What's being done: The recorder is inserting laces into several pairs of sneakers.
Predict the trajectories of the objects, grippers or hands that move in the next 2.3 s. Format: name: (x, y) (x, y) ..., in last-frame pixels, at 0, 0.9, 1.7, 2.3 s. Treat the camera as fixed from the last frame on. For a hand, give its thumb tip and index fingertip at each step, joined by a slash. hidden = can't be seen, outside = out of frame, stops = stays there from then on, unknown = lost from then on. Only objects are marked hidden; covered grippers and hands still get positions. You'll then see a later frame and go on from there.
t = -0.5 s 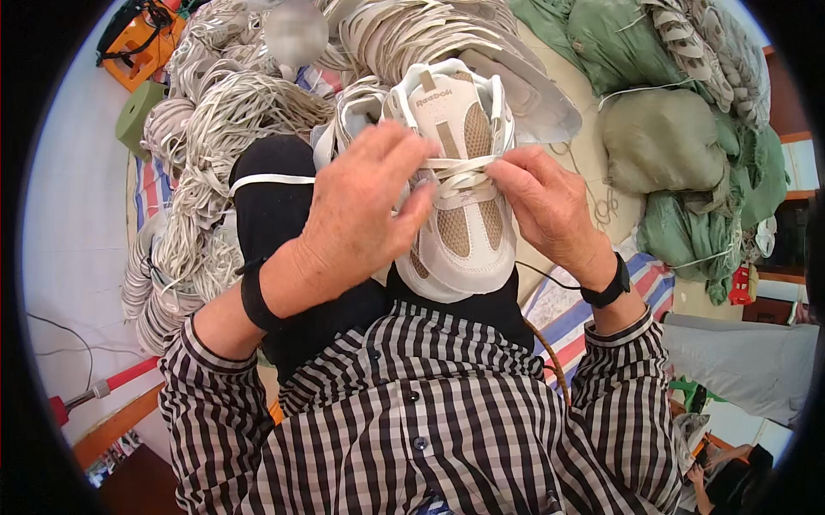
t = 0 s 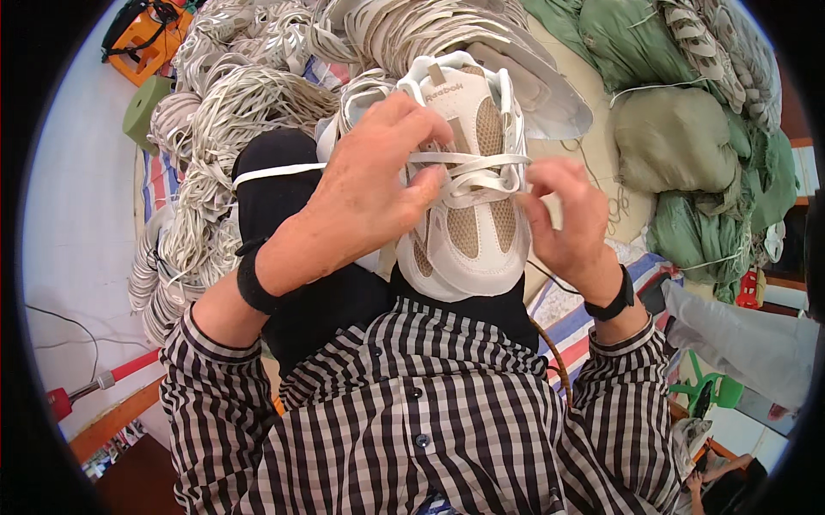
flat white shoelace: (459, 167) (442, 177) (440, 173) (458, 164)
left hand: (427, 168)/(436, 142) (399, 178)/(398, 175) (278, 92)/(285, 89) (437, 180)/(428, 167)
right hand: (522, 195)/(528, 178) (514, 170)/(524, 168) (510, 180)/(518, 179) (500, 158)/(508, 154)

